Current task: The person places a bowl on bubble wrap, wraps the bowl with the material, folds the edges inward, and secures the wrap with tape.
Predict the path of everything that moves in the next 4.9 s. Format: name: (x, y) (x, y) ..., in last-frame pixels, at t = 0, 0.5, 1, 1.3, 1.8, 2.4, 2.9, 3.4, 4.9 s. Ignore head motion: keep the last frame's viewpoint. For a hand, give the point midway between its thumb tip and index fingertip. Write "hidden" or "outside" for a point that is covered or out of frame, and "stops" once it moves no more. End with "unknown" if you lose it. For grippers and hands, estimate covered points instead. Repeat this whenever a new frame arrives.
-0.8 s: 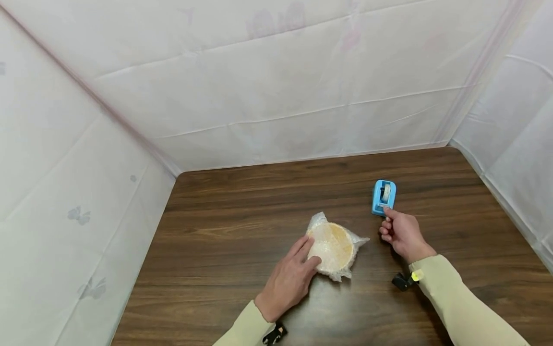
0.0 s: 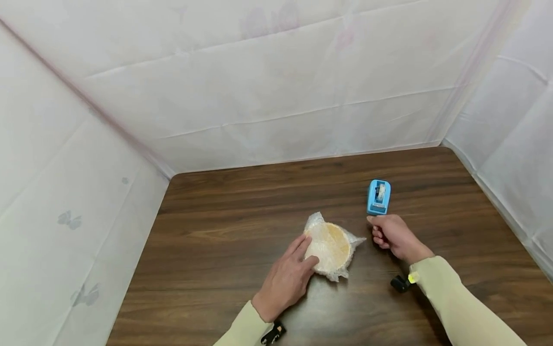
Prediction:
piece of clear tape: (369, 218) (311, 239) (310, 237) (310, 235) (311, 234) stops
right hand: (365, 223) (312, 242) stops

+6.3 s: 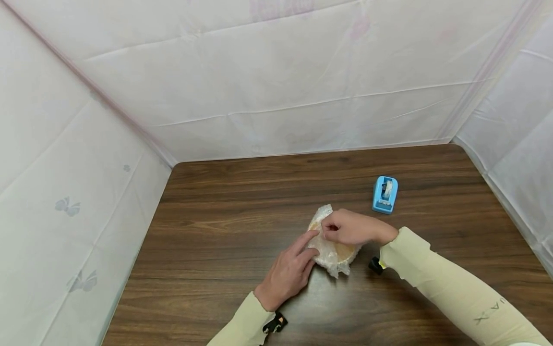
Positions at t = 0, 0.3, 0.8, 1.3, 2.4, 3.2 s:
right hand: (322, 237) (321, 236) (321, 233) (321, 231) (330, 223) (332, 221)

